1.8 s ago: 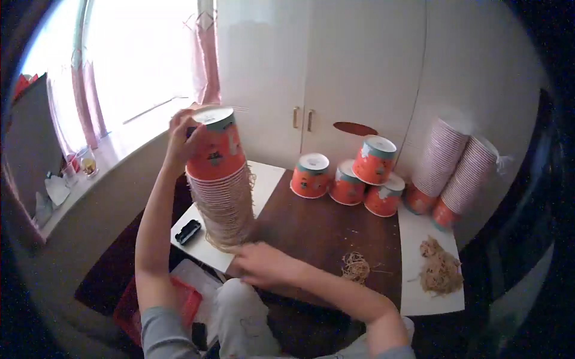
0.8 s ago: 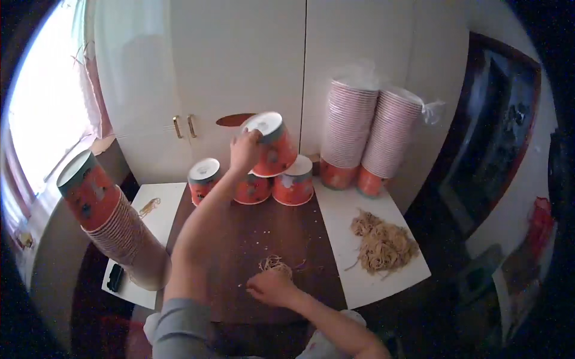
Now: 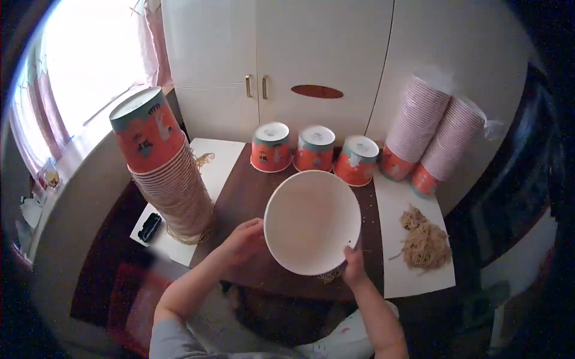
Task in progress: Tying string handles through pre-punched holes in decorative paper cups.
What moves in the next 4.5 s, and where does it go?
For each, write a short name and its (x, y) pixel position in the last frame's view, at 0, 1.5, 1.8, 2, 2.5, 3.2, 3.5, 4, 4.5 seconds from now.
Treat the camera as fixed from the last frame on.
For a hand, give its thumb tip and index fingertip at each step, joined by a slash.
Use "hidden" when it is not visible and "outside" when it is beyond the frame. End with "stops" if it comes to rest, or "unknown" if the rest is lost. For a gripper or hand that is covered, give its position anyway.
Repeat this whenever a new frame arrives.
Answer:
orange and teal paper cup: (312, 223) (290, 258) (298, 257) stops
piece of jute string: hidden (361, 241) (379, 218) (388, 202) (334, 237) (335, 237) (310, 242) (270, 248) (259, 236)
small tangle of jute strings: (330, 276) (336, 256) (352, 252) (355, 256) stops
left hand: (262, 222)/(269, 224) (260, 238)/(262, 229) (267, 238)/(271, 227) (266, 235)/(271, 226) (265, 247)/(275, 240) (265, 251)/(276, 243) (265, 251)/(277, 244) (267, 247)/(268, 244) (237, 220)/(238, 223)
right hand: (343, 243)/(344, 222) (370, 238)/(373, 239) (415, 181)/(414, 175) (435, 147)/(430, 136) (287, 242)/(288, 237) (279, 248)/(279, 245) unknown

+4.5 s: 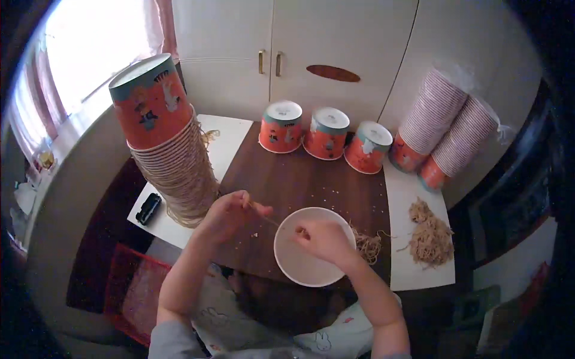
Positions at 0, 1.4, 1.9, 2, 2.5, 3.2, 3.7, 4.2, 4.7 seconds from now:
piece of jute string: (271, 221) (286, 224) (280, 231) (280, 230) (279, 228) (284, 226) (280, 227) (280, 224) (282, 223)
left hand: (249, 203)/(250, 206) (284, 225)/(285, 225) (279, 227)/(279, 225) (280, 230)/(279, 226) (278, 225)/(277, 221) (283, 233)/(276, 227) (270, 228)/(272, 224) (273, 226)/(277, 220) (276, 227)/(278, 219)
right hand: (296, 239)/(298, 229) (290, 229)/(291, 224) (282, 239)/(283, 235) (281, 241)/(283, 236) (282, 233)/(286, 220) (286, 225)/(293, 217) stops

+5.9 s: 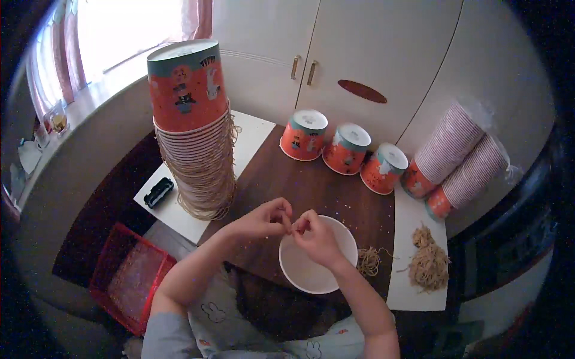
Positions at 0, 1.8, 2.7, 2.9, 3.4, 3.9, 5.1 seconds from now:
orange and teal paper cup: (317, 255) (318, 254) (316, 253) (316, 252) (310, 250) (308, 252) (303, 234)
piece of jute string: (292, 230) (293, 224) (295, 220) (292, 221) (294, 214) (292, 216) (351, 216)
left hand: (286, 231)/(289, 216) (285, 225)/(289, 215) (286, 230)/(290, 221) (288, 228)/(290, 218) (285, 225)/(284, 221) (279, 224)/(279, 221) (286, 200)/(283, 193)
right hand: (295, 231)/(302, 224) (300, 226)/(299, 224) (298, 224)/(299, 223) (296, 219)/(296, 217) (300, 209)/(306, 203) (306, 206)/(310, 202) (438, 194)/(432, 184)

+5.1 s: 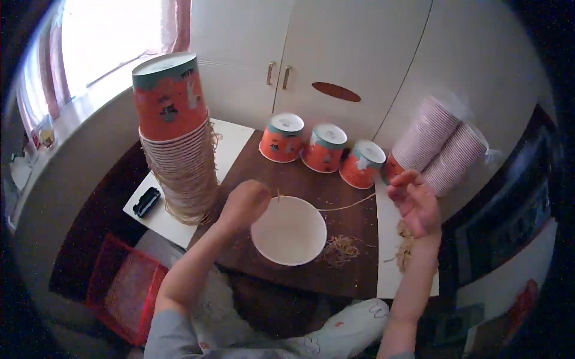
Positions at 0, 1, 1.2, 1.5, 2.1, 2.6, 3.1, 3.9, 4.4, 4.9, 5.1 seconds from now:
orange and teal paper cup: (288, 231) (290, 229) (293, 229) (291, 229) (294, 225) (310, 237) (312, 239) stops
piece of jute string: (332, 208) (284, 207) (287, 208) (284, 209) (293, 208) (328, 219) (327, 226) stops
left hand: (270, 199)/(267, 193) (293, 241)/(292, 237) (288, 242)/(289, 237) (282, 244)/(278, 239) (270, 257)/(269, 253) (271, 260)/(275, 257) (269, 264)/(276, 260) (270, 263)/(277, 259) (271, 262)/(277, 258) stops
right hand: (413, 181)/(407, 172) (326, 232)/(326, 217) (299, 239)/(296, 223) (291, 242)/(290, 233) (301, 236)/(303, 233) (293, 255)/(292, 250) (300, 268)/(300, 263) (303, 269)/(302, 266) (303, 270)/(302, 267) (304, 263)/(305, 260) (305, 263)/(305, 260)

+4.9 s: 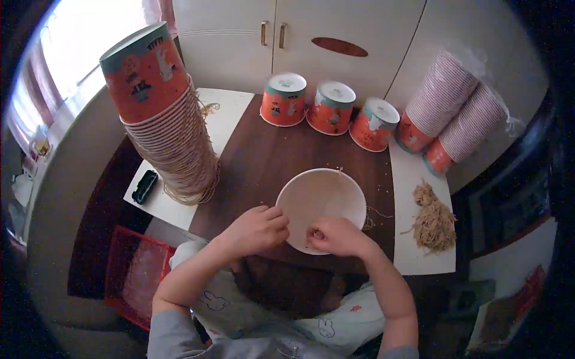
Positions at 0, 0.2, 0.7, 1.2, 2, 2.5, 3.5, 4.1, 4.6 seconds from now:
orange and teal paper cup: (321, 211) (322, 212) (323, 207) (323, 197) (323, 197) (325, 198) stops
piece of jute string: (332, 195) (332, 196) (331, 199) (339, 180) (339, 179) (340, 182) (344, 180) (320, 217) (347, 174)
left hand: (277, 239)/(279, 235) (277, 240)/(279, 236) (278, 232)/(280, 227) (296, 210)/(300, 204) (299, 221)/(295, 218) (292, 227)/(293, 222) (304, 224)/(301, 227) (288, 214)/(289, 219) (310, 219)/(309, 215)
right hand: (311, 241)/(312, 237) (312, 241)/(313, 236) (310, 239)/(311, 236) (308, 210)/(310, 208) (308, 216)/(310, 212) (311, 222)/(312, 218) (312, 219)/(309, 217) (324, 214)/(322, 209) (322, 215)/(314, 215)

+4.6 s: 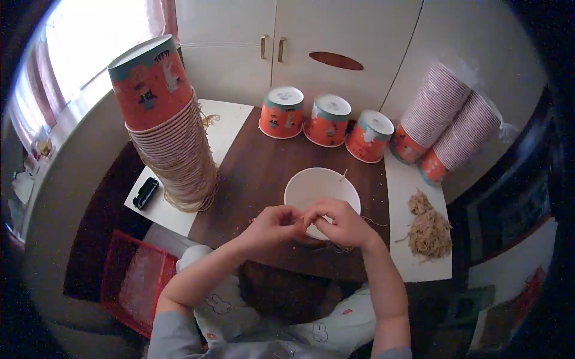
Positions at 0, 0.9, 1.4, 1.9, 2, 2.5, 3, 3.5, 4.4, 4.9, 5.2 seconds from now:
left hand: (304, 225)/(304, 222) (295, 224)/(293, 222) (293, 221)/(289, 217) (291, 231)/(290, 226) (291, 232)/(290, 226) (290, 229)/(292, 218) (291, 228)/(291, 220) (291, 225)/(289, 220) (292, 224)/(295, 228) (291, 223)/(295, 226) (296, 227)/(296, 226)
right hand: (316, 222)/(309, 222) (305, 239)/(308, 236) (300, 227)/(304, 218) (300, 223)/(309, 215) (300, 224)/(307, 215) (299, 225)/(305, 216) (299, 224)/(306, 216) (300, 224)/(307, 215) (303, 229)/(305, 218) (300, 226)/(301, 220) (302, 221)/(303, 217)

